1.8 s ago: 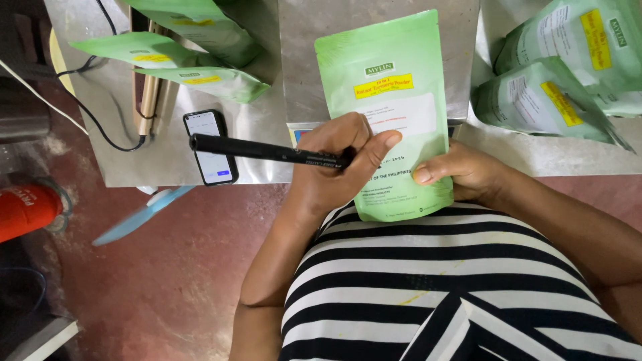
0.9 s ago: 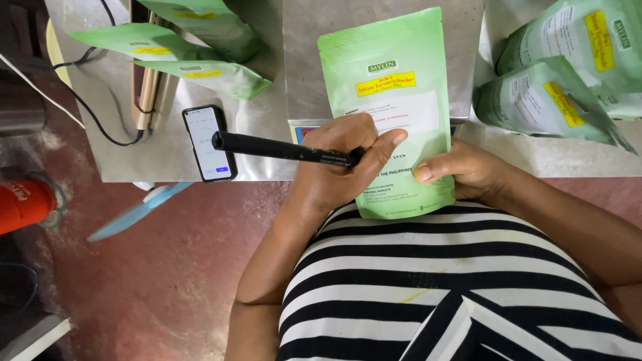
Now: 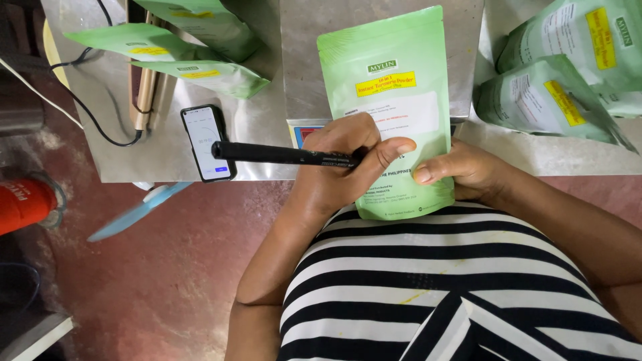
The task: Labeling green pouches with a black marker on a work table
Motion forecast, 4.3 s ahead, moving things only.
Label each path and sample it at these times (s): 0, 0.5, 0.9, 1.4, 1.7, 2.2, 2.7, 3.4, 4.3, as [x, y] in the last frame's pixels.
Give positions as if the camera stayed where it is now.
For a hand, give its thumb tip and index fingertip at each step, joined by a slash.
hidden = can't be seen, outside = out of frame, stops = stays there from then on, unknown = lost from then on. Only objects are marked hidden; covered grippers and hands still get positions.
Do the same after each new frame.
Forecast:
black marker: [288, 155] [291, 158] [296, 160] [300, 161] [301, 161] [305, 161] [305, 163] [304, 164] [291, 124]
green pouch with yellow label: [388, 112] [389, 115] [388, 115] [388, 115] [390, 113] [388, 110] [389, 111] [392, 114] outside
left hand: [409, 137]/[364, 155] [412, 143]/[368, 158] [414, 137]/[369, 159] [414, 135]/[367, 160] [418, 137]/[369, 157] [422, 138]/[370, 156] [425, 142]/[373, 158] [424, 145]/[377, 160] [366, 110]/[349, 136]
right hand: [411, 177]/[379, 160] [414, 179]/[382, 164] [414, 181]/[385, 164] [412, 181]/[385, 163] [409, 179]/[381, 161] [412, 174]/[387, 153] [412, 173]/[389, 155] [410, 178]/[386, 162] outside

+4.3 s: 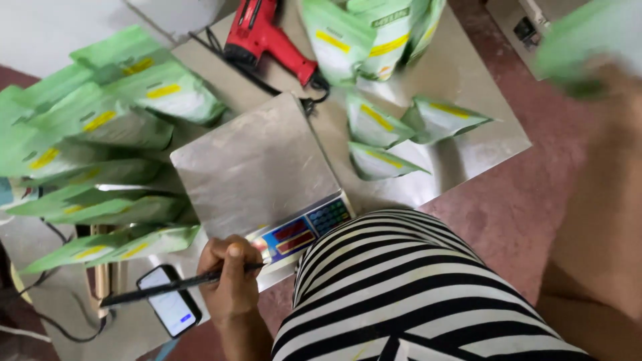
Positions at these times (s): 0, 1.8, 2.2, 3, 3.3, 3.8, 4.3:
black marker: [181, 285] [191, 318] [188, 306] [181, 288] [148, 336] [192, 328] [198, 292]
green pouch with yellow label: [594, 45] [483, 86] [483, 86] [483, 86] [483, 86] hidden hidden
green pouch with yellow label: hidden [449, 38] [460, 36] [407, 130] [382, 172] [256, 255] [263, 248]
left hand: [234, 247]/[237, 268] [232, 272]/[236, 291] [233, 262]/[236, 283] [233, 247]/[234, 274] [203, 278]/[216, 290] [274, 271]/[253, 284] [274, 246]/[255, 279]

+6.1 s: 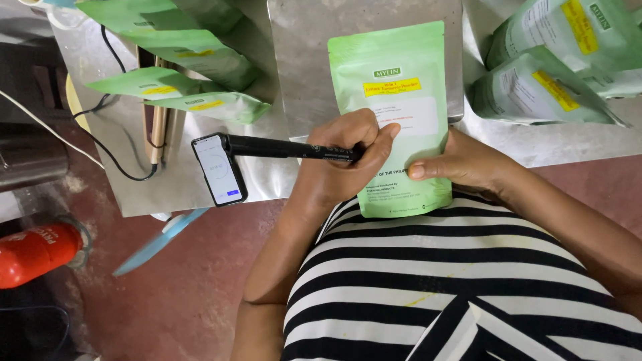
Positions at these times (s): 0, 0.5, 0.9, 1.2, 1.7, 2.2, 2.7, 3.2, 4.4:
left hand: [395, 128]/[358, 155] [400, 128]/[360, 155] [403, 129]/[362, 156] [406, 132]/[364, 156] [411, 136]/[364, 155] [414, 138]/[367, 159] [401, 127]/[362, 154] [391, 126]/[360, 154] [399, 127]/[365, 153]
right hand: [397, 173]/[375, 139] [394, 174]/[374, 143] [394, 174]/[373, 146] [396, 176]/[376, 144] [395, 177]/[376, 142] [395, 176]/[377, 139] [393, 185]/[372, 143] [395, 188]/[376, 142] [392, 192]/[377, 149]

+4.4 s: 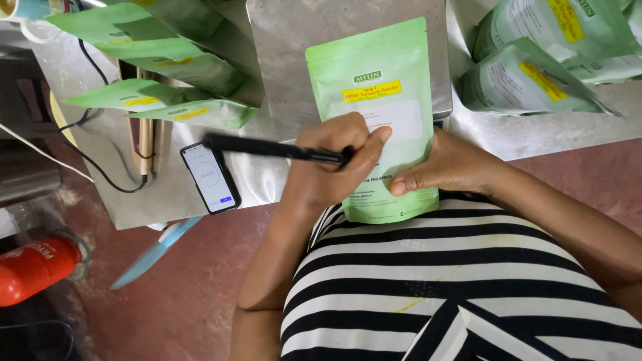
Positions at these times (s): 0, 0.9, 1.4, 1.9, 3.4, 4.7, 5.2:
black marker: [279, 150] [284, 158] [284, 157] [283, 155] [259, 150] [269, 154] [263, 154]
left hand: [383, 131]/[350, 159] [380, 136]/[348, 163] [382, 132]/[348, 160] [385, 131]/[350, 159] [366, 130]/[332, 159] [366, 133]/[337, 162] [371, 133]/[339, 163]
right hand: [382, 195]/[364, 151] [379, 194]/[364, 152] [380, 191]/[364, 148] [380, 189]/[363, 151] [380, 180]/[359, 139] stops

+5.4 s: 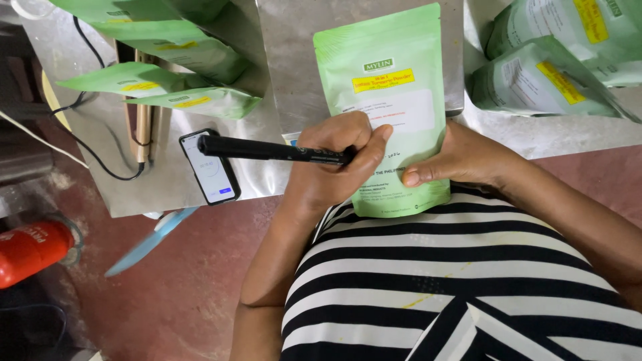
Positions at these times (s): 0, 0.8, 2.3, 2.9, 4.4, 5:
black marker: [276, 151] [269, 157] [274, 157] [281, 151] [294, 163] [293, 162]
left hand: [384, 131]/[351, 161] [383, 129]/[346, 162] [397, 127]/[357, 156] [391, 129]/[356, 158] [404, 133]/[363, 163] [405, 132]/[364, 161]

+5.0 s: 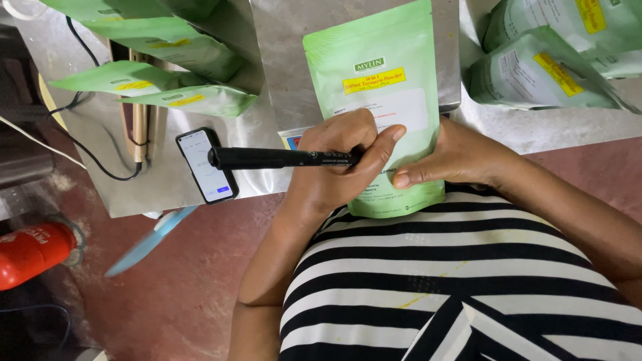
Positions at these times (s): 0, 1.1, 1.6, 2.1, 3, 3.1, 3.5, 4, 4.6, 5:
black marker: [286, 158] [300, 166] [301, 166] [228, 149] [339, 125] [339, 124] [355, 111] [363, 92] [385, 95] [381, 107]
green pouch with yellow label: [379, 110] [379, 108] [380, 107] [436, 100] outside [637, 119] [616, 97] [603, 98] stops
left hand: [399, 126]/[358, 156] [398, 126]/[357, 161] [399, 130]/[361, 162] [338, 133]/[315, 162] [425, 115]/[385, 142] [423, 115]/[381, 141] [432, 100]/[392, 129] [437, 85]/[398, 116] [447, 78]/[409, 110] [452, 86]/[415, 122]
right hand: [381, 184]/[362, 140] [384, 184]/[370, 149] [383, 184]/[369, 145] [421, 194]/[411, 126] [590, 136]/outside [586, 126]/[636, 98] [571, 106]/[608, 70] [609, 121]/[603, 96] outside outside

